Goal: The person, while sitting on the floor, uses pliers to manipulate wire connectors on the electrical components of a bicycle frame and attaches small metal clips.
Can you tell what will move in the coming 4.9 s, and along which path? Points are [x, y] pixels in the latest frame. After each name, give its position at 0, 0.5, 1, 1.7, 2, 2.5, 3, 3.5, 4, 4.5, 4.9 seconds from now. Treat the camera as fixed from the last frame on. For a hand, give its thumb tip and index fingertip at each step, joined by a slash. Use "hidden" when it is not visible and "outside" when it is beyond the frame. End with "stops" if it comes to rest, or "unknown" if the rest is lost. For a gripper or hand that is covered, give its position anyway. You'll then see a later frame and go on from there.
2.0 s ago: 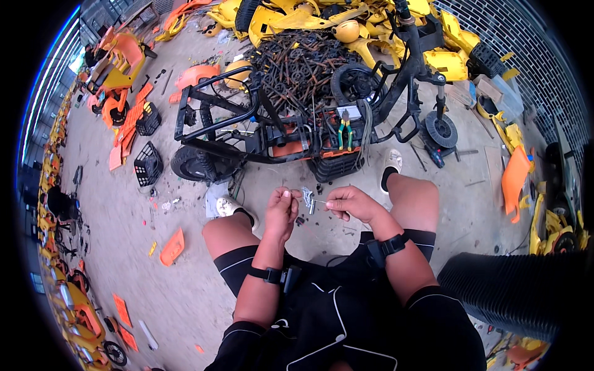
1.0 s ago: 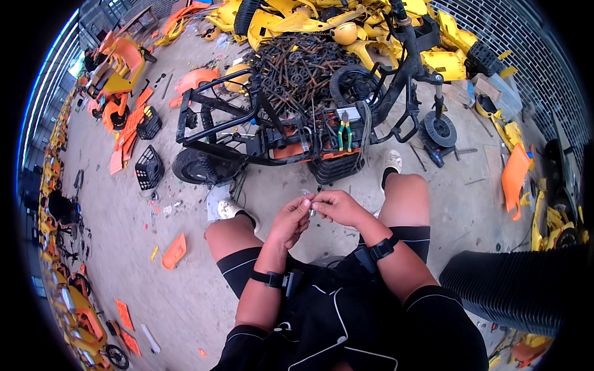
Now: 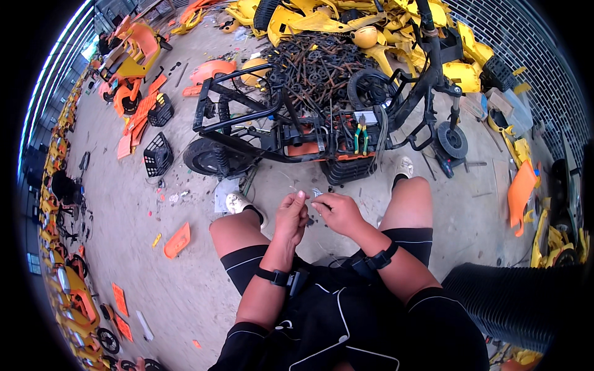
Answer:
thin metal wire: [305, 197] [304, 192] [309, 197] [311, 211] [312, 208] [309, 208] [315, 197] [322, 203] [314, 205] [308, 202] [297, 184]
left hand: [298, 193]/[303, 197] [284, 188]/[296, 184] [297, 194]/[302, 195] [307, 199]/[307, 202] [308, 199]/[307, 200] [307, 198]/[307, 201] [306, 199]/[307, 202] [315, 202]/[314, 204] [308, 198]/[308, 200] [301, 190]/[304, 194] [298, 187]/[304, 190]
right hand: [316, 205]/[316, 202] [320, 201]/[320, 206] [328, 196]/[326, 198] [313, 235]/[315, 236] [320, 222]/[325, 222] [310, 228]/[314, 229] [332, 189]/[329, 196] [334, 208]/[336, 208] [324, 224]/[328, 223] [321, 225]/[322, 229] [324, 201]/[325, 185]

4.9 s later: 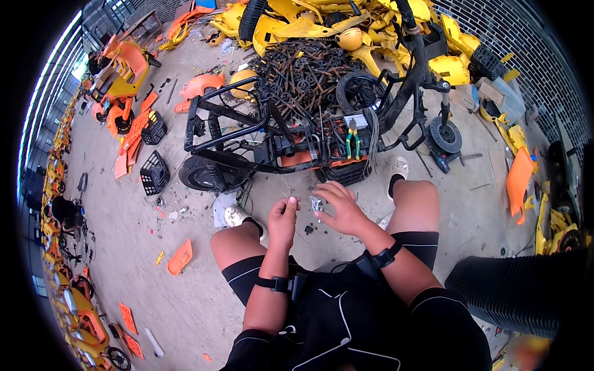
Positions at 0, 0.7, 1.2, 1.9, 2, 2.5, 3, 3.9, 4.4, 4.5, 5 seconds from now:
thin metal wire: [291, 196] [304, 204] [304, 204] [299, 208] [299, 208] [297, 204] [303, 201] [296, 209] [289, 210] [291, 206] [295, 201]
left hand: [293, 198]/[299, 201] [300, 203]/[305, 203] [294, 201]/[302, 201] [292, 204]/[294, 206] [291, 202]/[291, 207] [292, 200]/[293, 207] [294, 203]/[303, 199] [288, 203]/[290, 207] [279, 202]/[282, 212] [283, 200]/[288, 207] [286, 201]/[295, 200]
right hand: [320, 210]/[319, 195] [314, 210]/[311, 216] [316, 208]/[314, 215] [314, 213]/[312, 220] [313, 214]/[312, 221] [312, 214]/[315, 213] [320, 210]/[319, 217] [311, 217]/[310, 224] [309, 221]/[313, 219] [311, 218]/[314, 218] [314, 216]/[314, 220]

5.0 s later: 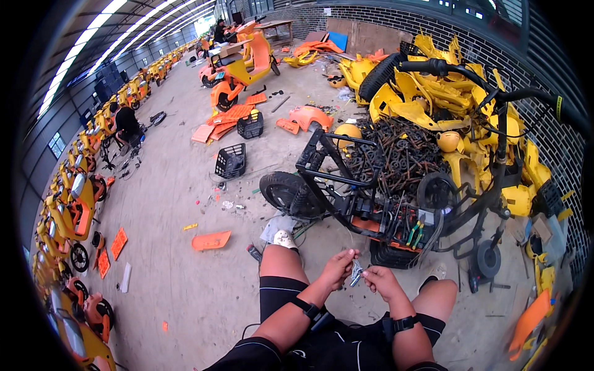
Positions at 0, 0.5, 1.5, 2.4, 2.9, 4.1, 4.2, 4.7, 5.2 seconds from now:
thin metal wire: [357, 256] [349, 262] [338, 263] [362, 265] [364, 260] [367, 265] [366, 265] [363, 260] [352, 260]
left hand: [351, 252]/[358, 255] [345, 254]/[345, 259] [328, 249]/[332, 258] [362, 261]/[365, 265] [364, 255]/[360, 260] [366, 262]/[369, 265] [364, 261]/[367, 264] [362, 256]/[357, 264] [349, 255]/[347, 264]

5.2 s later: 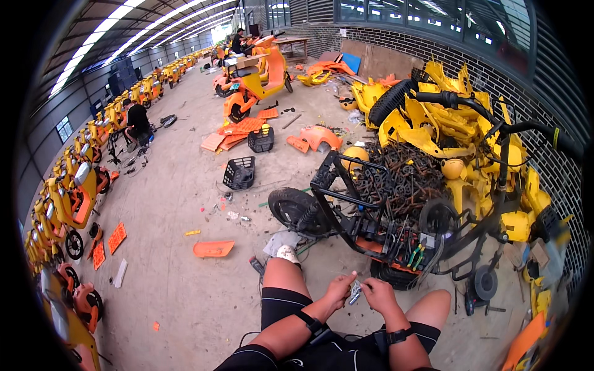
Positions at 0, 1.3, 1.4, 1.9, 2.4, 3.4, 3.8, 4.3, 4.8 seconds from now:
thin metal wire: [356, 276] [366, 274] [368, 274] [379, 278] [385, 281] [370, 276] [357, 271] [365, 280] [365, 282]
left hand: [355, 271]/[351, 280] [366, 270]/[363, 274] [368, 270]/[364, 275] [377, 276]/[381, 280] [383, 281]/[387, 285] [370, 272]/[365, 278] [355, 265]/[350, 272] [359, 276]/[354, 279] [368, 291]/[362, 291]
right hand: [363, 285]/[366, 284] [366, 281]/[365, 284] [367, 282]/[367, 284] [379, 288]/[376, 289] [387, 290]/[383, 292] [370, 287]/[369, 289] [363, 287]/[365, 287] [373, 292]/[376, 292] [368, 287]/[365, 285]

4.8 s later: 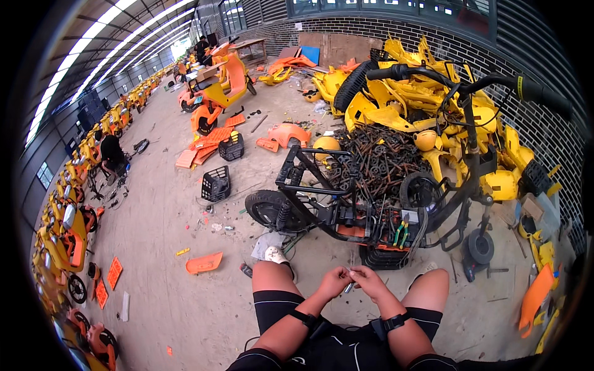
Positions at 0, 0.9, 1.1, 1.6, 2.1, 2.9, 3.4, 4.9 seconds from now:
thin metal wire: [349, 269] [361, 274] [362, 272] [364, 273] [359, 275] [359, 279] [361, 275] [366, 267]
left hand: [353, 277]/[348, 278] [355, 282]/[354, 283] [354, 279]/[353, 281] [358, 281]/[359, 286] [355, 280]/[356, 281] [353, 285]/[354, 286] [350, 280]/[351, 283] [322, 260]/[324, 260]
right hand: [352, 274]/[350, 272] [369, 262]/[369, 270] [374, 258]/[371, 266] [373, 258]/[370, 266] [363, 266]/[363, 274] [365, 266]/[360, 275] [374, 263]/[367, 270] [374, 269]/[374, 267]

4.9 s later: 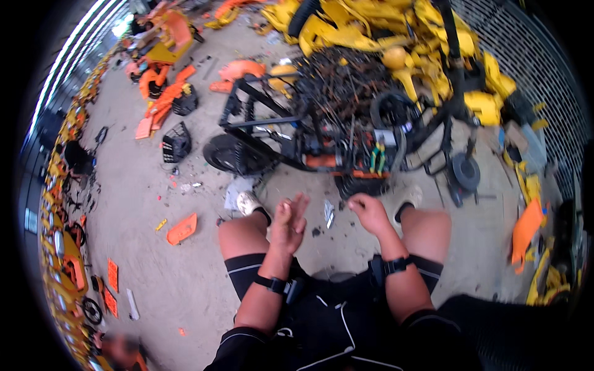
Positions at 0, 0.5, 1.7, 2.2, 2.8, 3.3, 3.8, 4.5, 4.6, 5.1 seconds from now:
thin metal wire: [342, 203] [335, 208] [336, 201] [316, 200] [306, 204] [304, 199] [310, 200] [306, 204] [306, 202] [304, 184]
left hand: [287, 204]/[289, 204] [295, 202]/[298, 202] [311, 200]/[315, 202] [307, 200]/[311, 201] [297, 193]/[301, 193] [296, 186]/[301, 186] [304, 186]/[307, 187] [293, 187]/[296, 187] [291, 186]/[295, 187] [297, 192]/[299, 191]
right hand: [351, 205]/[351, 201] [353, 210]/[354, 207] [359, 197]/[359, 199] [329, 201]/[323, 199] [316, 208]/[313, 210] [315, 207]/[312, 210] [314, 211]/[311, 212] [316, 214]/[316, 217] [318, 211]/[319, 213] [311, 177]/[313, 175]

